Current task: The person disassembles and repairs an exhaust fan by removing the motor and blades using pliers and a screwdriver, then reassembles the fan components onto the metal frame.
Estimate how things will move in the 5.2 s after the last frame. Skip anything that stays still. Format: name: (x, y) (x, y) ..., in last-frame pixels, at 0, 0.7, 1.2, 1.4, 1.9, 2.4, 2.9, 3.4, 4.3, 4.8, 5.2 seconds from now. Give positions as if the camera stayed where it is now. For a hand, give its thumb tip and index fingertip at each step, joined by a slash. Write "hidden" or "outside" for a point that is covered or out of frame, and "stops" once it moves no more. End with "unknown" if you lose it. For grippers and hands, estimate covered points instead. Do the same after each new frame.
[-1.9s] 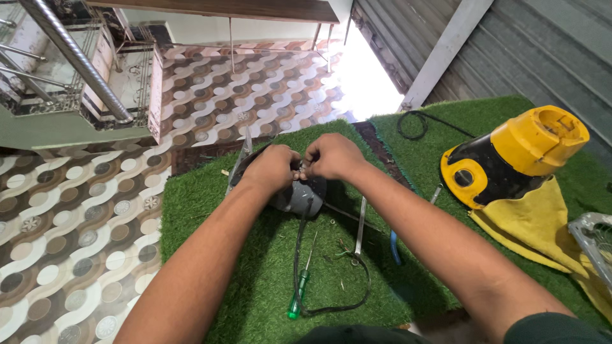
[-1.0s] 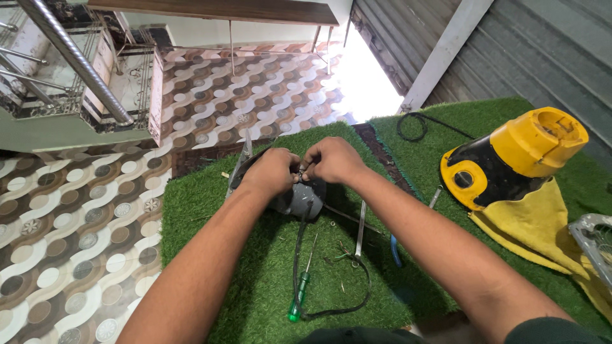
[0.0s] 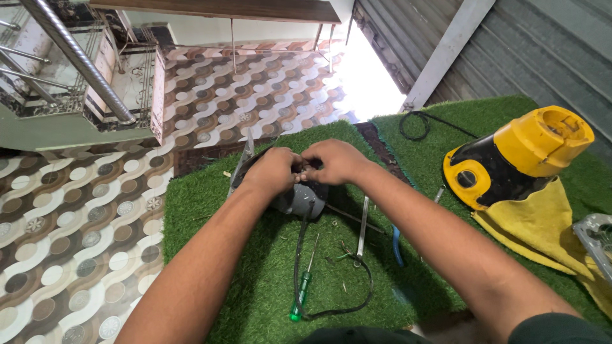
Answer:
right hand: (305, 178)/(305, 164) (304, 178)/(306, 166) (300, 182)/(310, 168) (304, 177)/(308, 167) (311, 177)/(307, 167) (307, 180)/(305, 169) (300, 180)/(309, 168) (301, 183)/(313, 172) (305, 180)/(306, 169) (302, 177)/(307, 169) (355, 175)/(353, 166)

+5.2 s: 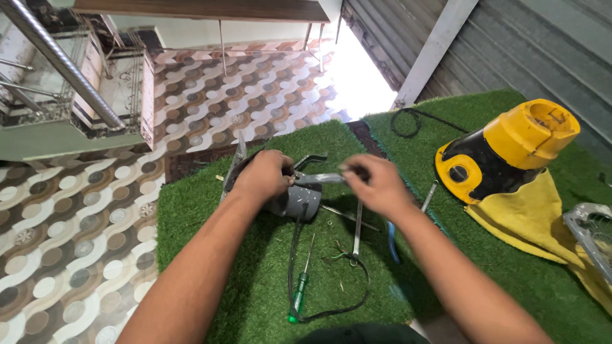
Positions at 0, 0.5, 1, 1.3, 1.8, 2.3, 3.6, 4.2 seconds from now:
long silver ring spanner: (358, 227) (358, 224) (350, 213) (348, 198) (331, 206) (332, 204) (327, 202) (328, 209)
right hand: (346, 175)/(345, 165) (361, 241)/(352, 231) (364, 220)/(353, 202) (342, 195)/(336, 202) (322, 191)/(315, 198) (322, 190)/(317, 198) (323, 188)/(318, 202) (316, 188)/(310, 200)

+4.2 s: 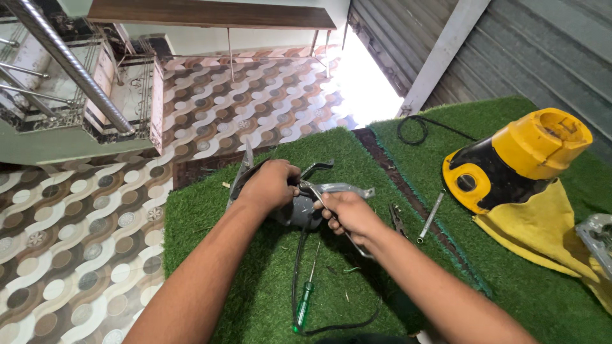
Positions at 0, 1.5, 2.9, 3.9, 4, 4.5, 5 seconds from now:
grey fan motor with blades: (295, 210) (302, 206) (289, 198) (291, 214) (295, 217) stops
long silver ring spanner: (336, 218) (380, 251) (429, 230) stops
left hand: (296, 193)/(295, 183) (302, 195)/(304, 173) (240, 214)/(240, 198) (245, 221)/(241, 215) (250, 229)/(245, 222) (251, 242)/(244, 227) (245, 252)/(244, 225)
right hand: (323, 196)/(317, 208) (358, 257)/(353, 246) (303, 227)/(313, 186) (308, 242)/(318, 196) (311, 242)/(325, 195) (323, 248)/(332, 215) (330, 246)/(332, 223)

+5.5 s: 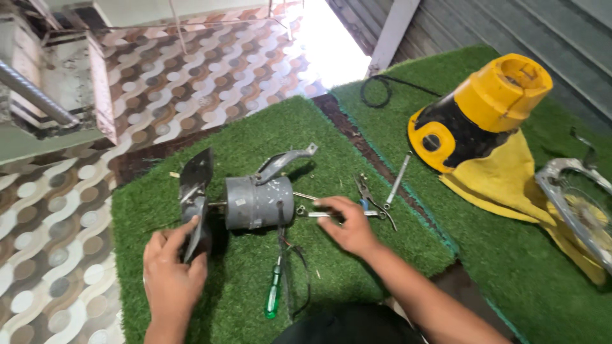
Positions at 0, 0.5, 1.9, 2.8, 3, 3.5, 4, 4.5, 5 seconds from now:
grey fan motor with blades: (251, 203) (249, 209) (251, 215) (238, 231) (260, 209) (250, 210) stops
bent grey metal bracket: (284, 160) (284, 160) (292, 190) (284, 230) (245, 190) (218, 185) (216, 184) (216, 181) (214, 177)
left hand: (199, 253)/(192, 222) (213, 264)/(188, 248) (257, 190)/(269, 175) (266, 232)/(286, 227) (242, 238)/(226, 222) (185, 189)/(182, 157) (187, 198)/(175, 174) (181, 196)/(170, 168) (183, 189)/(177, 167)
right hand: (317, 225)/(315, 208) (337, 196)/(337, 178) (324, 223)/(324, 217) (323, 222)/(323, 212) stops

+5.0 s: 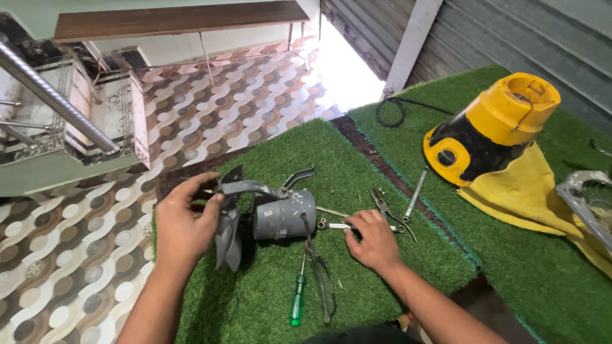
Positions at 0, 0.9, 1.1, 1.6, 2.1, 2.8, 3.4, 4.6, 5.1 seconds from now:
bent grey metal bracket: (246, 186) (244, 195) (244, 195) (244, 195) (244, 195) (244, 195) (270, 174) (339, 175) (360, 172)
metal fan frame with wire grille: (590, 208) (605, 191) (600, 197) hidden hidden (64, 245) (85, 277) (144, 301) (148, 300)
left hand: (219, 196)/(214, 176) (198, 253)/(178, 230) (193, 261)/(175, 241) (233, 276)/(220, 251) (214, 255)/(212, 219) (87, 295)/(90, 259) (97, 305)/(96, 294) (131, 338)/(131, 327) (129, 335)/(129, 323)
right hand: (348, 230)/(349, 222) (564, 220)/(589, 203) (569, 221)/(593, 207) unknown

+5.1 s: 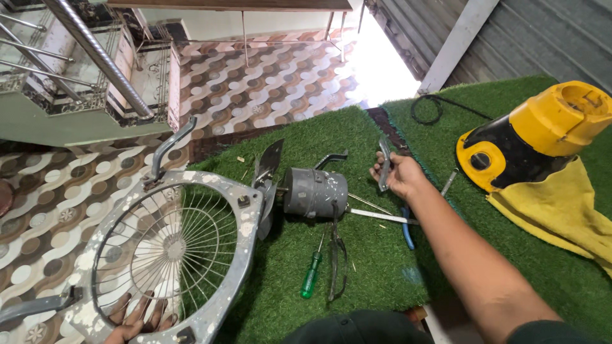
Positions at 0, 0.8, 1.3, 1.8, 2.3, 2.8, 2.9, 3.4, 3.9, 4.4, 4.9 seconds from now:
grey fan motor with blades: (308, 193) (298, 189) (286, 194) (304, 199) (416, 133) (406, 171) (390, 177) (380, 188) (337, 182) (299, 162) (290, 163)
bent grey metal bracket: (385, 163) (360, 154) stops
metal fan frame with wire grille: (174, 249) (167, 264) (162, 274) (163, 286) (235, 206) (305, 190) (297, 194) (274, 187) stops
left hand: (151, 280)/(151, 271) (159, 278)/(158, 267) (163, 274)/(161, 262) (167, 272)/(163, 258) (208, 247)/(201, 234) (277, 224)/(268, 210) (273, 224)/(267, 217) (340, 227)/(313, 198) (281, 203)/(288, 212) (263, 199)/(247, 182) (294, 194)/(262, 145)
right hand: (390, 153)/(377, 155) (309, 220)/(298, 154) (285, 225)/(275, 163) (297, 189)/(298, 181) (427, 120)/(434, 92) (427, 139)/(421, 124) (387, 147)/(384, 139) (346, 187)/(348, 178) (294, 164)/(316, 169) (314, 140)/(309, 124) (286, 190)/(303, 136)

